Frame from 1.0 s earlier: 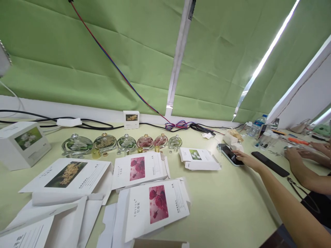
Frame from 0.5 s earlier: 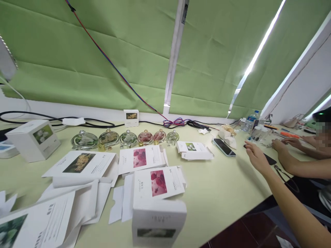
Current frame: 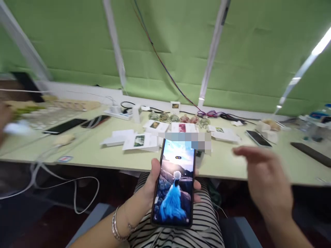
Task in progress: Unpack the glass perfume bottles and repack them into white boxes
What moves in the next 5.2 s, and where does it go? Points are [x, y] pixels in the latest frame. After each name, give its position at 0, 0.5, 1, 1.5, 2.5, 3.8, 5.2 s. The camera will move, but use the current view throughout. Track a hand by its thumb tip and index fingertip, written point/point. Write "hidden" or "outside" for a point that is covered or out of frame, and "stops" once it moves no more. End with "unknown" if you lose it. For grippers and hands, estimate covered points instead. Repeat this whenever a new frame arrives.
black smartphone in a dark case: [174, 182] [161, 164] [160, 156] [157, 155] [157, 155] [158, 155] [148, 151]
left hand: [154, 162]/[195, 174] [147, 153]/[171, 153] [145, 146]/[170, 148] [143, 143]/[167, 145] [145, 144]/[167, 146] [145, 144]/[167, 146] [125, 144]/[160, 139]

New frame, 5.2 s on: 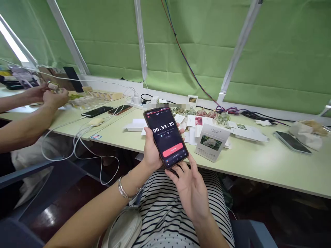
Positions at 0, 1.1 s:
black smartphone in a dark case: [166, 136] [222, 78]
left hand: [146, 127]/[178, 126] [195, 66]/[203, 68]

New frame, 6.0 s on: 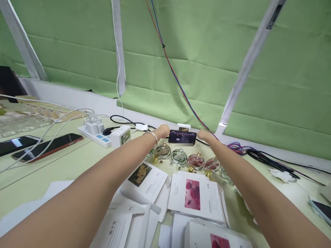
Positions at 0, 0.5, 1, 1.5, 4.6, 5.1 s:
black smartphone in a dark case: [183, 138] [183, 137] [181, 138] [181, 136] [192, 168] [192, 168]
left hand: [173, 133]/[172, 131] [175, 134]/[173, 132] [174, 131]/[172, 129] [183, 127]/[183, 125] unknown

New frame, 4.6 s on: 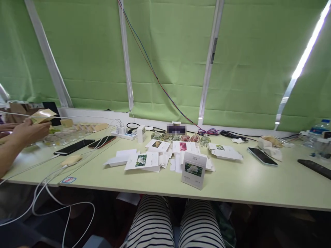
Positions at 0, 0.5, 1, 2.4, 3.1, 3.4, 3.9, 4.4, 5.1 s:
assembled white perfume box with a white flower picture: [194, 170] [194, 170] [194, 170] [231, 162] stops
plain white cardboard box insert: [121, 158] [121, 158] [121, 158] [121, 158] [120, 158] [120, 159] [106, 157] [173, 175] [179, 188]

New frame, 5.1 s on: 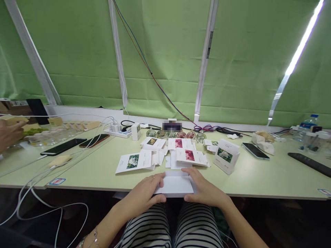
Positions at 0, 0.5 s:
left hand: [166, 197]/[161, 191] [162, 200]/[161, 179]

